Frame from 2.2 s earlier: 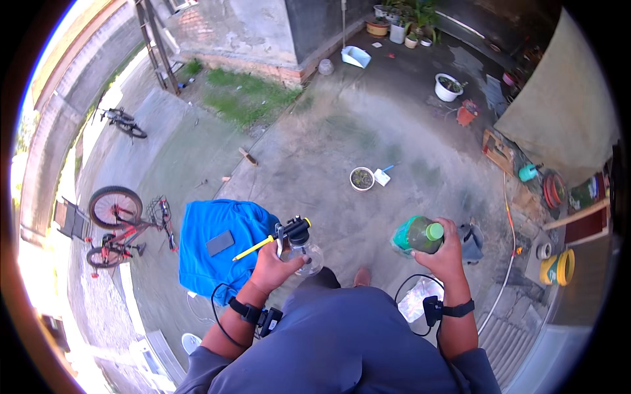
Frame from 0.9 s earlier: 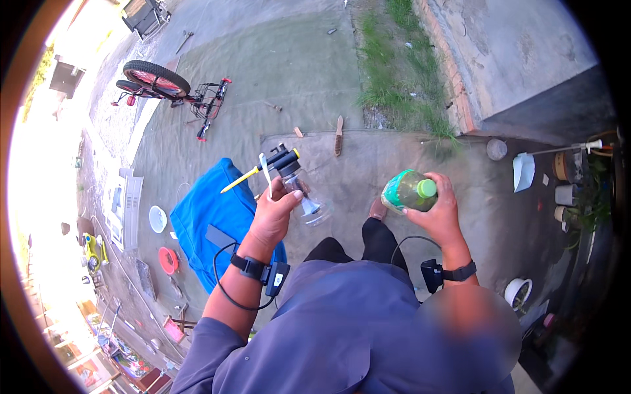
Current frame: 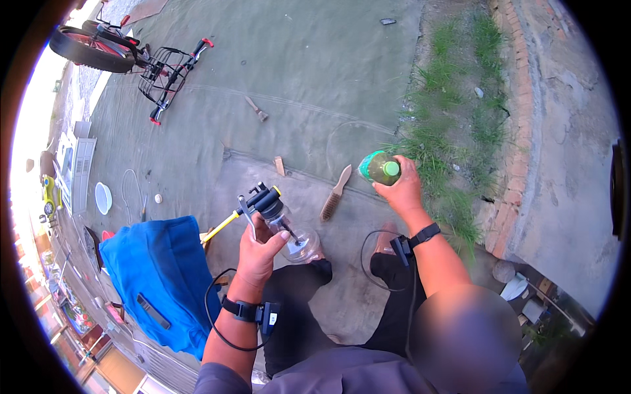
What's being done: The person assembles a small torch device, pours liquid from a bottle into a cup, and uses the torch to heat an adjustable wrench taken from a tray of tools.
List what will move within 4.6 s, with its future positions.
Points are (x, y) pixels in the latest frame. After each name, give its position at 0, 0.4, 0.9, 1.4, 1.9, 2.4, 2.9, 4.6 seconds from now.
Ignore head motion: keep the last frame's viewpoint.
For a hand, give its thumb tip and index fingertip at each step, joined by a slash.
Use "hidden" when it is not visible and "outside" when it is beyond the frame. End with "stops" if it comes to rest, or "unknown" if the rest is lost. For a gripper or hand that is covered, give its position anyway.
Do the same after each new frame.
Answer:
green plastic bottle with green cap: (380, 168) (355, 146) stops
black oil can pump head with yellow nozzle: (263, 201) (279, 162) (293, 137) (345, 150) (363, 146) (344, 174) (332, 173) (269, 139)
clear plastic oil can bottle: (295, 238) (306, 187) (318, 167) (348, 184) (371, 177) (361, 180) (364, 187) (452, 94)
left hand: (287, 236)/(277, 209) (300, 186)/(289, 167) (314, 165)/(301, 143) (350, 182)/(348, 155) (347, 184)/(336, 167) (352, 186)/(343, 167) (340, 186)/(335, 168) (271, 141)/(263, 131)
right hand: (377, 184)/(395, 158) (353, 159)/(364, 135) (351, 161)/(361, 135) (358, 176)/(352, 147) (357, 170)/(356, 155) (350, 189)/(349, 169) (362, 198)/(349, 181) (453, 82)/(468, 66)

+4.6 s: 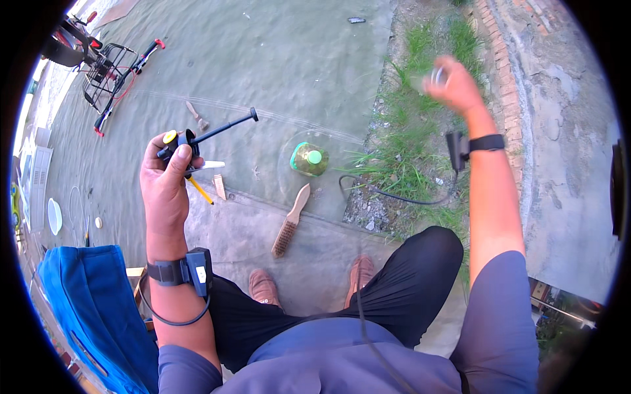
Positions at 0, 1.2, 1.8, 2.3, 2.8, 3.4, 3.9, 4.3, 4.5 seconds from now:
black oil can pump head with yellow nozzle: (181, 145) (187, 145) (147, 148) (137, 144) (147, 146) (129, 150) (128, 147) (142, 141) (100, 154)
clear plastic oil can bottle: (435, 81) (480, 120) (465, 110) (492, 113) (486, 105) (495, 101) (499, 96) (494, 100) (535, 100)
left hand: (182, 146)/(175, 133) (189, 148)/(182, 135) (128, 156)/(150, 132) (138, 142)/(133, 135) (158, 145)/(150, 138) (128, 153)/(128, 133) (123, 148)/(121, 128) (152, 141)/(148, 126) (111, 155)/(119, 124)
right hand: (436, 65)/(452, 47) (498, 99)/(501, 85) (477, 102)/(480, 90) (505, 107)/(506, 96) (498, 103)/(500, 89) (518, 104)/(514, 89) (525, 99)/(518, 85) (515, 104)/(512, 92) (535, 107)/(524, 85)

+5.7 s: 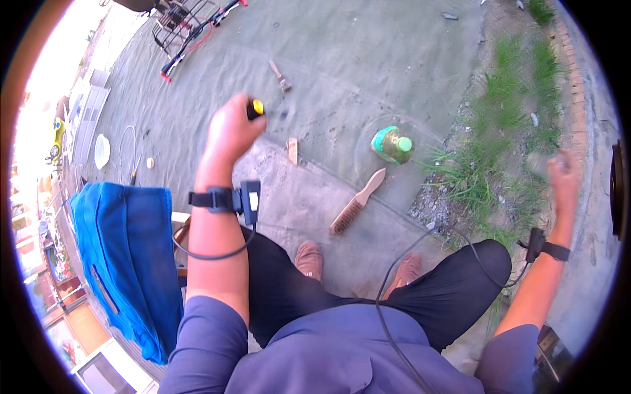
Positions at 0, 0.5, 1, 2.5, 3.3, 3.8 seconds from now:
black oil can pump head with yellow nozzle: (254, 109) (245, 102) (272, 113) (258, 134) (189, 69) (199, 83)
clear plastic oil can bottle: (547, 164) (551, 164) (549, 159) (534, 152) (603, 148) hidden
left hand: (264, 119)/(252, 103) (263, 110)/(249, 95) (285, 122)/(274, 107) (266, 126)/(259, 114) (205, 80)/(217, 43) (203, 103)/(221, 69)
right hand: (559, 160)/(565, 148) (564, 162)/(569, 152) (557, 159)/(561, 146) (570, 154)/(572, 142) (612, 171)/(607, 148) unknown

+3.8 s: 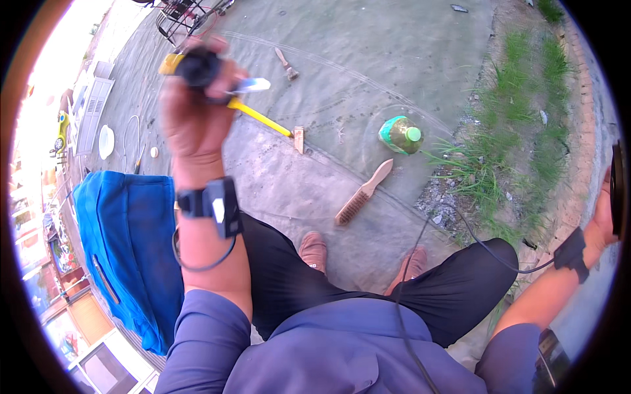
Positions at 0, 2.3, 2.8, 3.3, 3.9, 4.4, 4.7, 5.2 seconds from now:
black oil can pump head with yellow nozzle: (198, 69) (164, 124) (204, 138) (267, 108) (326, 153) (344, 126) (329, 116) (300, 104)
clear plastic oil can bottle: hidden hidden (563, 121) (443, 198) (415, 255) (395, 232) (376, 220) (401, 226)
left hand: (202, 89)/(221, 54) (177, 128)/(172, 116) (219, 141)/(209, 130) (281, 118)/(278, 89) (337, 181)/(345, 143) (334, 130)/(319, 105) (334, 119)/(352, 113) (315, 104)/(332, 97)

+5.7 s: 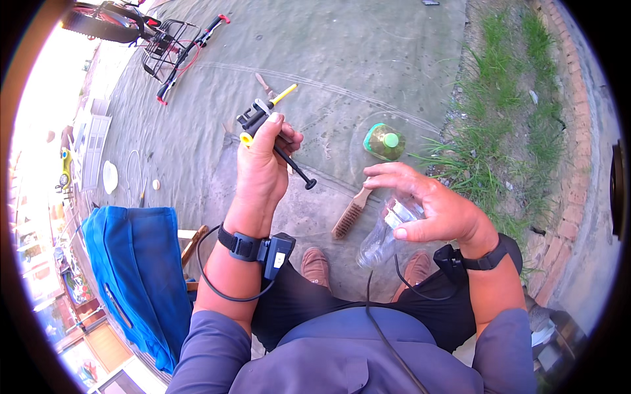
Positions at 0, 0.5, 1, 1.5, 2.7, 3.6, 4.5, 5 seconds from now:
black oil can pump head with yellow nozzle: (257, 119) (259, 120) (262, 121) (269, 118) (271, 118) (277, 119) (285, 126) (295, 142)
clear plastic oil can bottle: (387, 232) (390, 229) (392, 228) (395, 226) (397, 225) (399, 223) (404, 221) (407, 220)
left hand: (272, 120)/(283, 115) (276, 121)/(282, 116) (278, 119)/(284, 117) (285, 120)/(291, 118) (291, 125)/(293, 120) (296, 120)/(297, 117) (302, 129)/(304, 135) (309, 141)/(306, 151)
right hand: (397, 242)/(370, 186) (400, 236)/(373, 182) (403, 233)/(376, 180) (407, 232)/(379, 178) (409, 230)/(382, 178) (412, 230)/(385, 175) (418, 226)/(391, 173) (421, 226)/(394, 172)

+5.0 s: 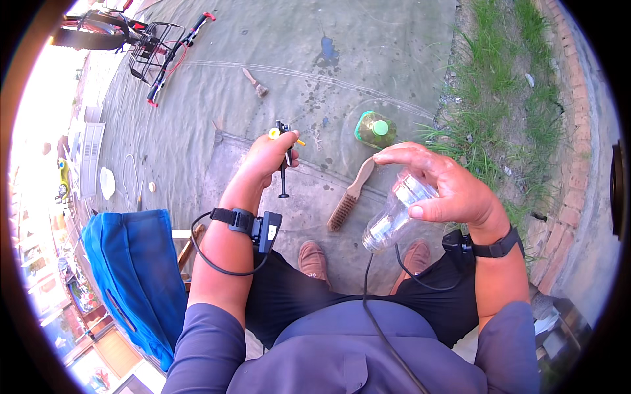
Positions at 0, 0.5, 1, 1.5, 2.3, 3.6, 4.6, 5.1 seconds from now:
black oil can pump head with yellow nozzle: (283, 135) (284, 133) (275, 123) (270, 121) (279, 128) (273, 125) (275, 136) (274, 146)
clear plastic oil can bottle: (397, 212) (402, 210) (403, 208) (404, 205) (405, 203) (410, 197) (440, 113) (440, 98)
left hand: (297, 134)/(295, 144) (298, 135)/(299, 142) (291, 122)/(292, 131) (287, 122)/(288, 127) (294, 129)/(297, 141) (288, 125)/(292, 133) (283, 140)/(275, 141) (272, 160)/(267, 147)
right hand: (412, 218)/(382, 161) (416, 214)/(387, 159) (419, 211)/(389, 156) (421, 208)/(392, 154) (422, 204)/(393, 150) (431, 195)/(403, 139) (478, 95)/(448, 106) (465, 103)/(431, 102)

